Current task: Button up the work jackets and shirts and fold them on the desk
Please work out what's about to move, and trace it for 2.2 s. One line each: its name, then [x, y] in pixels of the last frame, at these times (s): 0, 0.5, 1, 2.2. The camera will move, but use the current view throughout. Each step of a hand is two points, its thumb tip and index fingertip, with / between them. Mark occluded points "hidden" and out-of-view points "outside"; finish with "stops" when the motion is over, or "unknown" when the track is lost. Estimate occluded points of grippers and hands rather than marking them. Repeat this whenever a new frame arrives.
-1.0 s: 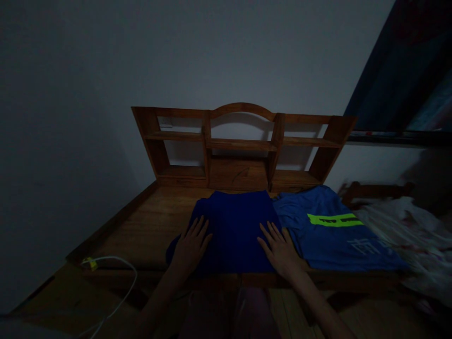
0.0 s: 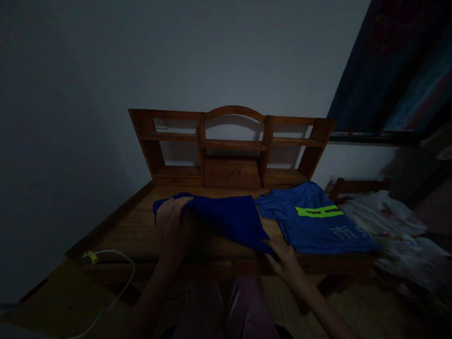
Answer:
dark blue work jacket with reflective stripes: [222, 218] [290, 204] [312, 222] [310, 216]
left hand: [186, 210]/[192, 199] [301, 121]/[304, 114] [313, 200]/[304, 191] [203, 220]/[204, 220]
right hand: [269, 253]/[261, 241] [353, 221]/[342, 211] [361, 232]/[368, 235] [327, 230]/[326, 219]

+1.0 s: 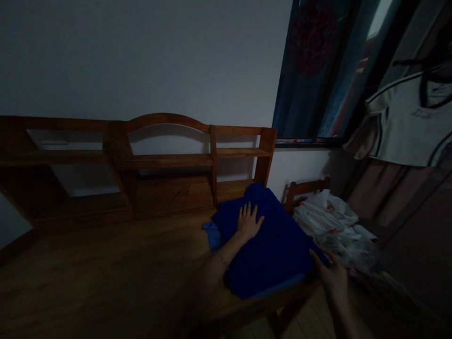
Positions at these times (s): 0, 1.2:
left hand: [264, 218]/[257, 207] [82, 308]/[100, 295]
right hand: [310, 250]/[318, 248] [279, 256]/[278, 240]

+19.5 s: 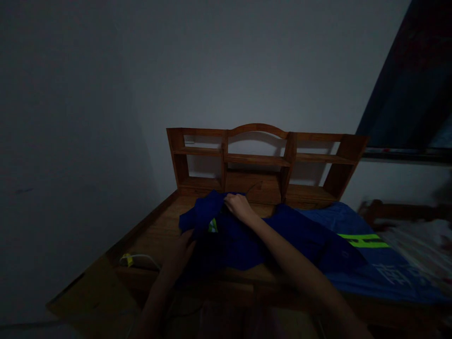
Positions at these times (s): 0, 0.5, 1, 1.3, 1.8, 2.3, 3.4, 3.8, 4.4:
dark blue work jacket with reflective stripes: [247, 237] [240, 228] [240, 235] [236, 241] [237, 248] [243, 245] [240, 240] [238, 240] [257, 248]
left hand: [196, 237]/[199, 230] [203, 221]/[201, 223] [181, 202]/[183, 210] [186, 211]/[184, 216] [179, 226]/[182, 223] [178, 223]/[180, 225] [207, 228]/[204, 221] unknown
right hand: [227, 203]/[226, 204] [251, 166]/[247, 161] [242, 205]/[239, 187] [210, 209]/[210, 209] [219, 208]/[217, 205] [217, 222]/[213, 223] [284, 227]/[281, 220] [292, 219]/[292, 214] [353, 196]/[362, 197]

